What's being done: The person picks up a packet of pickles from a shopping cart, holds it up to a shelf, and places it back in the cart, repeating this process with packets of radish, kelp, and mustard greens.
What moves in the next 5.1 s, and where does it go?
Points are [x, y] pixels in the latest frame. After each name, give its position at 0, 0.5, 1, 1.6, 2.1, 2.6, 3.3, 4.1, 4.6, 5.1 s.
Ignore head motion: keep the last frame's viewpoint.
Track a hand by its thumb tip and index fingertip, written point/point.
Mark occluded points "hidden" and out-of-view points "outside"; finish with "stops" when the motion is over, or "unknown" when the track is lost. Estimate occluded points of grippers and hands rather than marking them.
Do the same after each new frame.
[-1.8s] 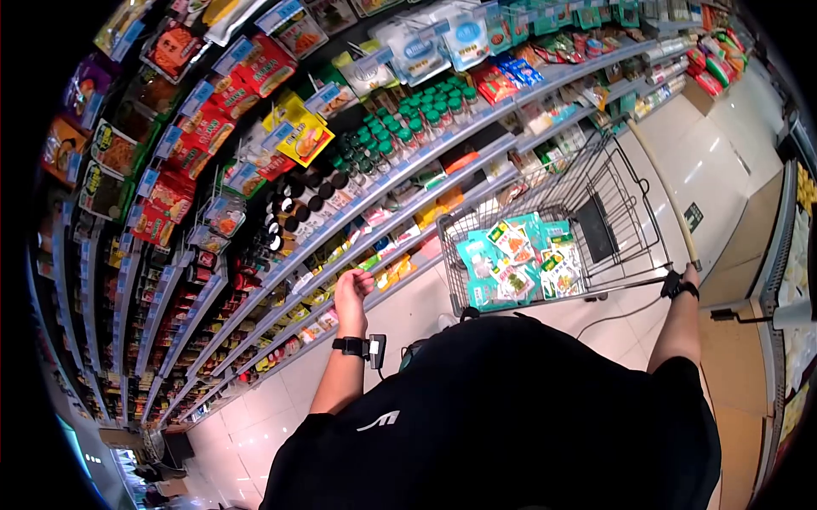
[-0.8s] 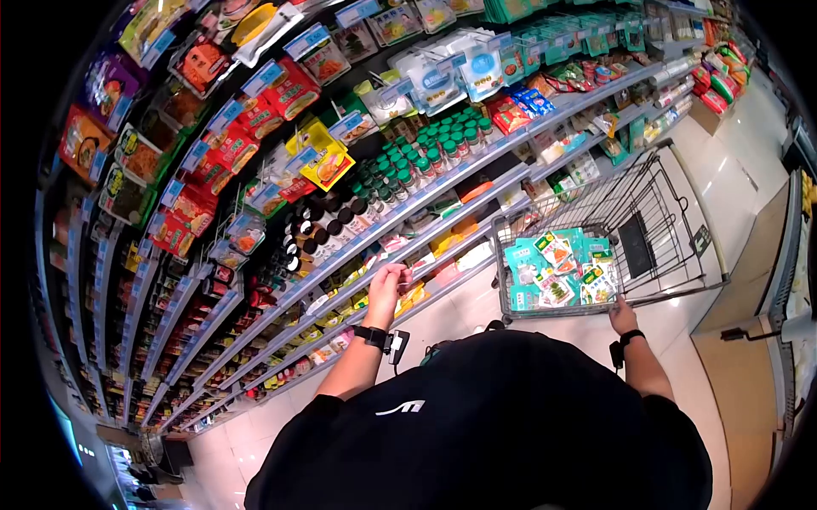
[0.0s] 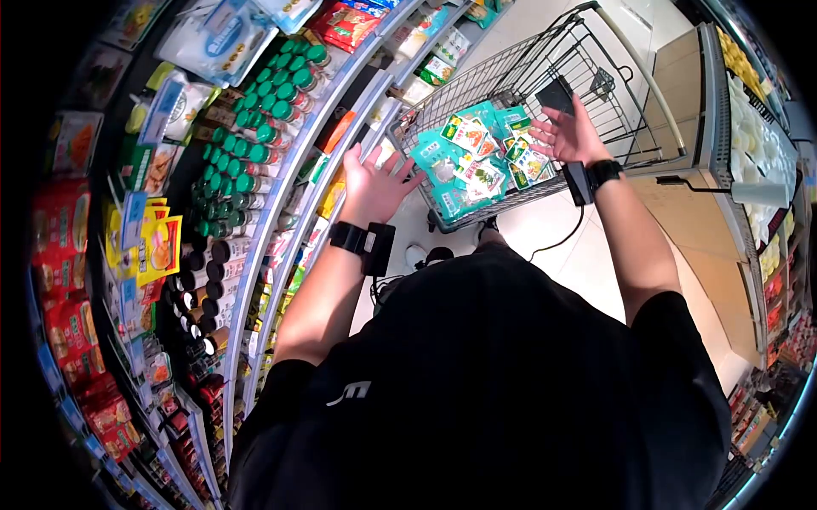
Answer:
green and orange radish packet: [468, 135] [468, 135] [465, 131] [471, 118] [335, 113] [106, 220] [51, 188] [67, 153] [69, 148] [72, 148]
left hand: [361, 141]/[387, 144] [438, 97]/[449, 113] [454, 113]/[468, 121] [467, 105]/[459, 111] [321, 106]/[315, 103] [92, 244]/[89, 233] unknown
right hand: [571, 92]/[540, 108] [496, 71]/[494, 91] [475, 119]/[470, 114] [473, 101]/[473, 109] [337, 98]/[334, 98] [94, 220]/[101, 208] unknown

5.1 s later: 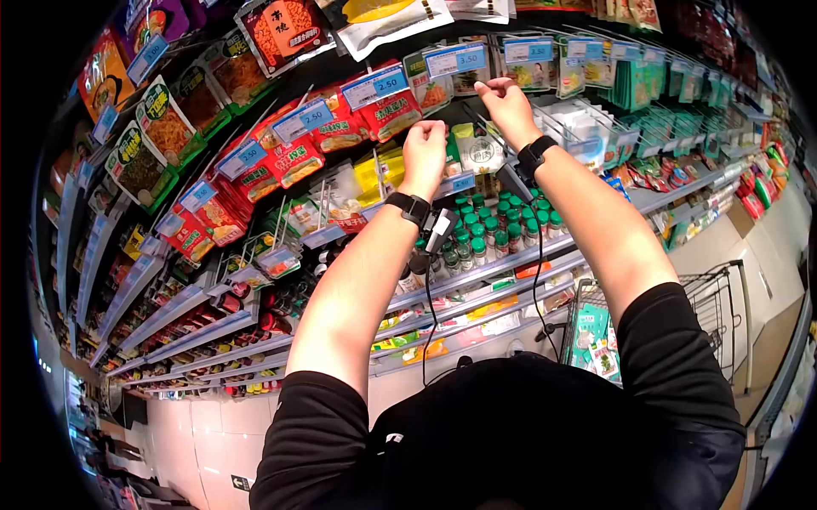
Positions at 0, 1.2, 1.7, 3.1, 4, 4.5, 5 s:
green and orange radish packet: hidden [647, 308] [620, 329] [584, 233] [456, 103] [455, 95] [454, 93]
left hand: [439, 119]/[442, 122] [641, 272]/[638, 279] [611, 316]/[603, 325] [568, 215]/[572, 214] [437, 88]/[445, 92] [437, 76]/[443, 80] [427, 76]/[428, 77]
right hand: [476, 81]/[489, 84] [678, 277]/[668, 280] [639, 321]/[631, 329] [589, 218]/[583, 217] [451, 72]/[448, 69] [460, 67]/[454, 58] [455, 59]/[446, 55]

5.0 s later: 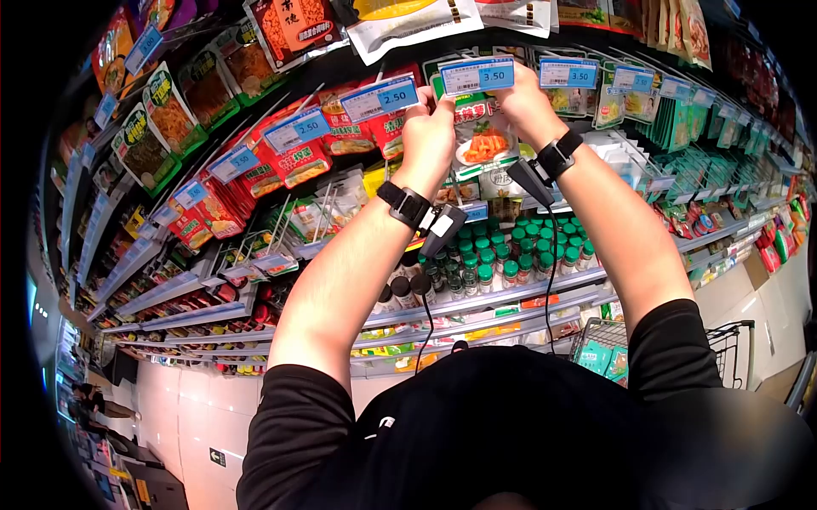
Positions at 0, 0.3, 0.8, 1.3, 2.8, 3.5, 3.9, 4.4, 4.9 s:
green and orange radish packet: [475, 115] [465, 106] [456, 102] stops
white kelp packet: [601, 402] [601, 402] [601, 402] [601, 402] [604, 395] [597, 398] [609, 388] [636, 334] [652, 241]
left hand: [448, 90]/[449, 90] [436, 85]/[430, 86] [440, 81]/[429, 81] [456, 134]/[465, 148] [606, 375]/[596, 386] [600, 391]/[596, 396] [610, 385]/[603, 384] [635, 329]/[634, 328] [645, 230]/[645, 224]
right hand: [482, 73]/[472, 67] [475, 68]/[470, 64] [470, 67]/[471, 62] [554, 113]/[552, 126] [636, 370]/[628, 378] [610, 394]/[608, 400] [621, 382]/[619, 388] [646, 330]/[639, 332] [664, 229]/[650, 230]

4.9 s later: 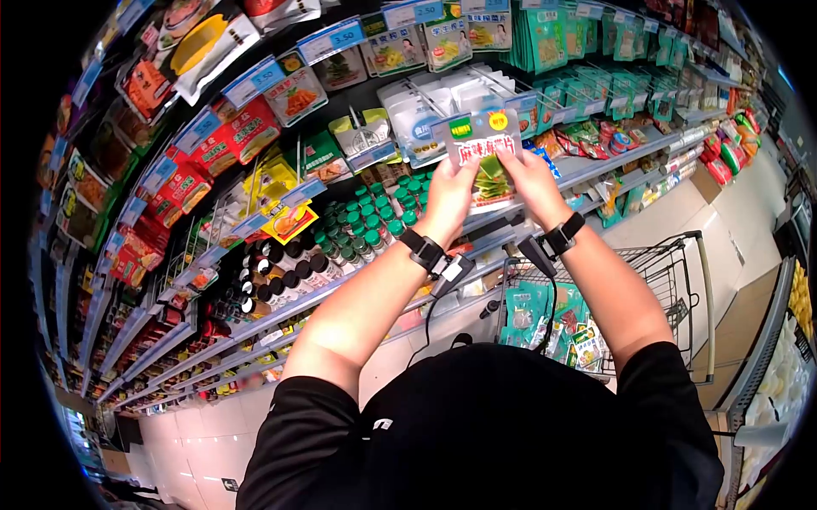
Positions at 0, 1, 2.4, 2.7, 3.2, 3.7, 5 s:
white kelp packet: [485, 162] [335, 80] [351, 66] [339, 69] stops
white kelp packet: hidden hidden [548, 331] [548, 331] [548, 331] [551, 328] [525, 231]
left hand: [475, 153]/[480, 148] [331, 78]/[335, 79] [330, 66]/[326, 71] [364, 105]/[356, 102] [541, 271]/[539, 277] [546, 311]/[538, 319] [518, 223]/[524, 228]
right hand: [501, 147]/[491, 153] [339, 45]/[333, 35] [457, 93]/[469, 75] [575, 148]/[580, 144] [607, 279]/[596, 288] [572, 313]/[562, 325] [538, 221]/[531, 216]

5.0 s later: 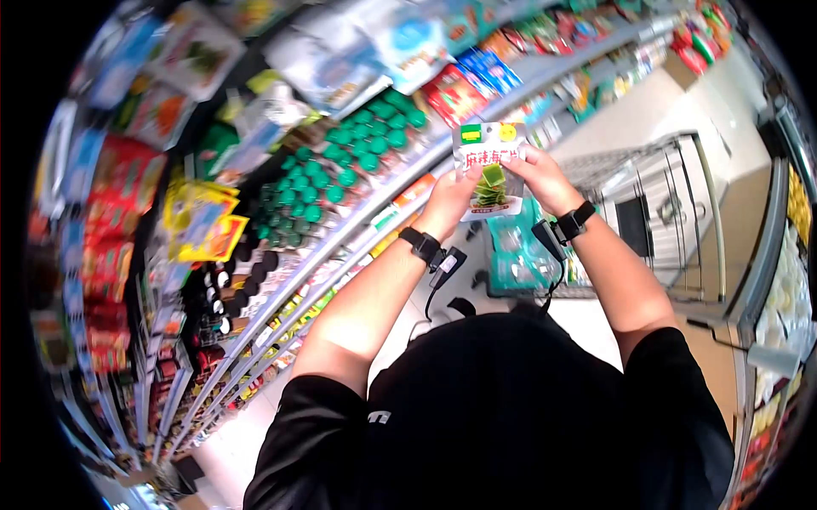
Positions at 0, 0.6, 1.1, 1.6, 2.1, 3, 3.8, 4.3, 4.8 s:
white kelp packet: [490, 171] [224, 131] [186, 78] [186, 72] [198, 59] stops
left hand: [478, 162]/[488, 164] [194, 138]/[214, 114] [169, 97]/[177, 86] [166, 88]/[171, 82] [169, 73]/[180, 63] [193, 109]/[191, 103] [554, 198]/[551, 205] [576, 232]/[567, 240] [583, 245]/[577, 246]
right hand: [505, 156]/[495, 148] [163, 88]/[175, 77] [155, 49]/[150, 41] [152, 38]/[141, 34] [181, 34]/outside [527, 62]/[532, 55] [653, 204]/[645, 209] [596, 229]/[596, 236] [593, 245]/[593, 253]

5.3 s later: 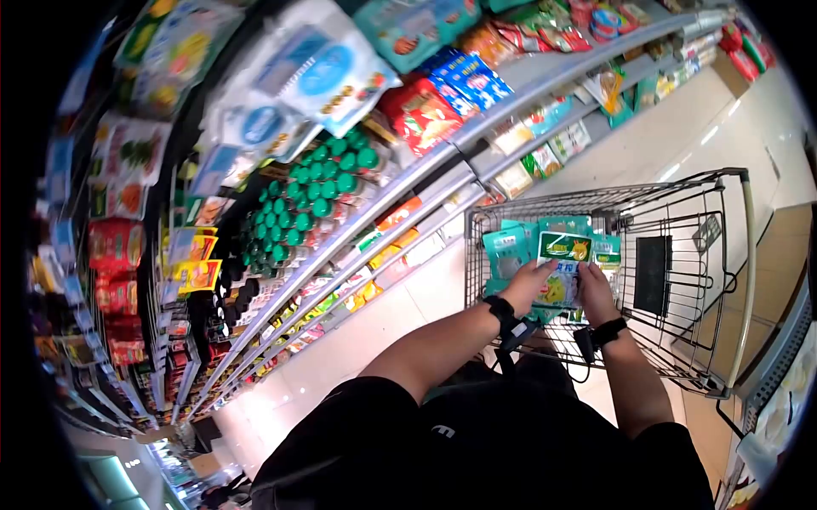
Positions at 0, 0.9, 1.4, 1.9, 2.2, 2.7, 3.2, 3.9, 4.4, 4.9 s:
green mustard greens packet: [562, 269] [208, 420] [168, 428] [106, 334] [81, 228] [77, 186] [70, 197] [91, 170] [117, 114] [101, 150]
left hand: [554, 259]/[559, 261] [221, 361]/[237, 348] [174, 359]/[188, 347] [118, 265]/[125, 243] [105, 182]/[113, 161] [99, 175]/[103, 156] [93, 178]/[103, 157] [102, 157]/[112, 140] [141, 101]/[151, 91] [121, 205]/[120, 195]
right hand: [581, 262]/[575, 263] [221, 367]/[229, 350] [152, 363]/[155, 344] [83, 235]/[89, 207] [78, 155]/[87, 132] [94, 125]/[94, 103] [88, 128]/[80, 120] [92, 112]/[96, 101] [114, 94]/[107, 72] [284, 63]/[291, 46]

